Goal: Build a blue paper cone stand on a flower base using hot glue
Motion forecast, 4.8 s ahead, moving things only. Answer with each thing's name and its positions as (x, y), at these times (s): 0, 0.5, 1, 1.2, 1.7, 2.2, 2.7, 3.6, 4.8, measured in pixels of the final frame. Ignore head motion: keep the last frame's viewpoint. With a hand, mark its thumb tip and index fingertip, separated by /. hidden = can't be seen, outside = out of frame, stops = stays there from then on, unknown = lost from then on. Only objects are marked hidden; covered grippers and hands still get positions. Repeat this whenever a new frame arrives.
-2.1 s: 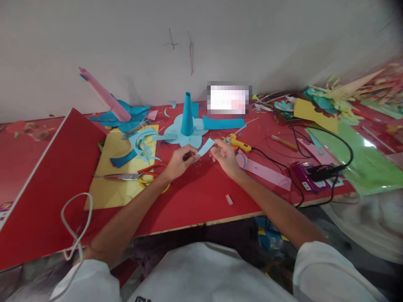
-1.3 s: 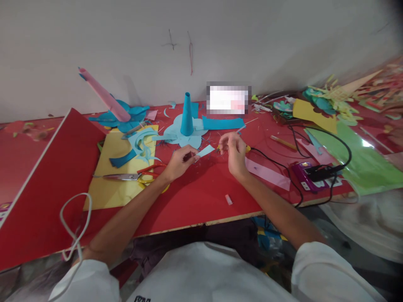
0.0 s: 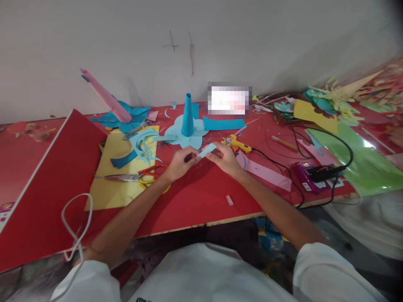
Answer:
right hand: (205, 154)/(205, 153) (216, 143)/(216, 146) (225, 136)/(224, 147) (221, 140)/(219, 134) (210, 150)/(209, 154) (233, 133)/(231, 148) (213, 146)/(210, 151) (216, 146)/(215, 151) (217, 145)/(217, 149)

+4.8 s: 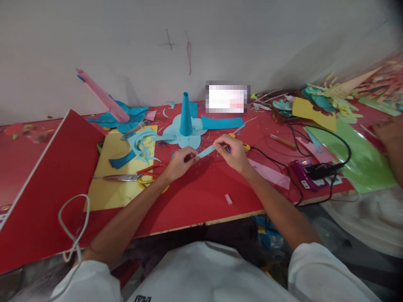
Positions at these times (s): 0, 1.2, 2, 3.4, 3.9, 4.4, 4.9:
light blue paper strip: (206, 152) (205, 153) (205, 144) (206, 150) (205, 151) (206, 152) (206, 154)
right hand: (215, 144)/(215, 148) (209, 149)/(209, 153) (222, 135)/(221, 139) (205, 150)/(210, 155) (209, 148)/(211, 157) (207, 149)/(219, 154) (209, 149)/(225, 155)

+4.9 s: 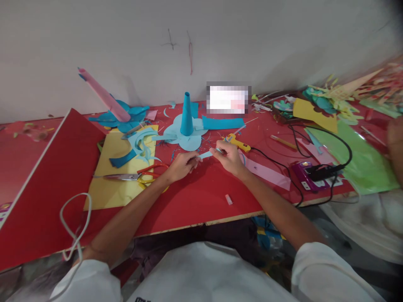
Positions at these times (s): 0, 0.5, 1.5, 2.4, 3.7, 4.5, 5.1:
right hand: (210, 149)/(225, 156) (210, 150)/(226, 155) (206, 158)/(218, 155) (203, 163)/(211, 162) (205, 159)/(218, 159) (210, 151)/(218, 156) (213, 146)/(223, 156)

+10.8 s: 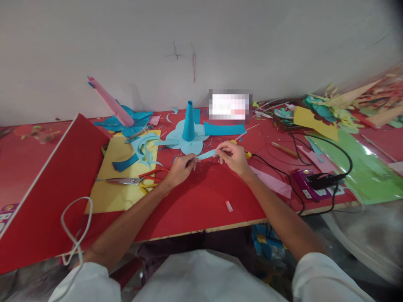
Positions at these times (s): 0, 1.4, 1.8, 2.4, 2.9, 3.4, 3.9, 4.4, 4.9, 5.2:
light blue paper strip: (207, 154) (201, 158) (199, 159) (202, 159) (203, 159) (203, 159) (204, 160) (202, 157) stops
right hand: (216, 150)/(218, 152) (207, 159)/(215, 160) (207, 157)/(205, 157) (210, 157)/(212, 159) (211, 158)/(214, 160) (212, 159)/(215, 161) (212, 158)/(217, 161) (226, 143)/(223, 150) (221, 146)/(222, 148) (215, 152)/(213, 148)

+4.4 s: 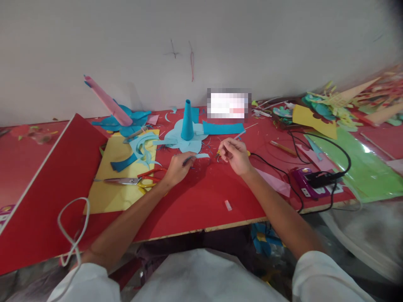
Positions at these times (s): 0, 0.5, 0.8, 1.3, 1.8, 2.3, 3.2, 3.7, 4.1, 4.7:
light blue paper strip: (166, 142) (166, 142) (166, 142) (166, 142) (166, 142) (166, 142) (168, 140) (174, 137) (174, 143) (177, 146)
left hand: (193, 158)/(197, 158) (193, 159)/(197, 159) (195, 158)/(198, 160) (199, 163)/(199, 167) (198, 163)/(199, 167) (198, 161)/(200, 164) (157, 142)/(159, 141) (163, 139)/(163, 141) (169, 140)/(168, 144) (176, 148)/(179, 144)
right hand: (224, 142)/(221, 149) (220, 145)/(221, 147) (213, 151)/(212, 148) (207, 158)/(207, 160) (205, 160)/(210, 162) (208, 158)/(206, 160) (209, 154)/(202, 152) (208, 155)/(202, 156) stops

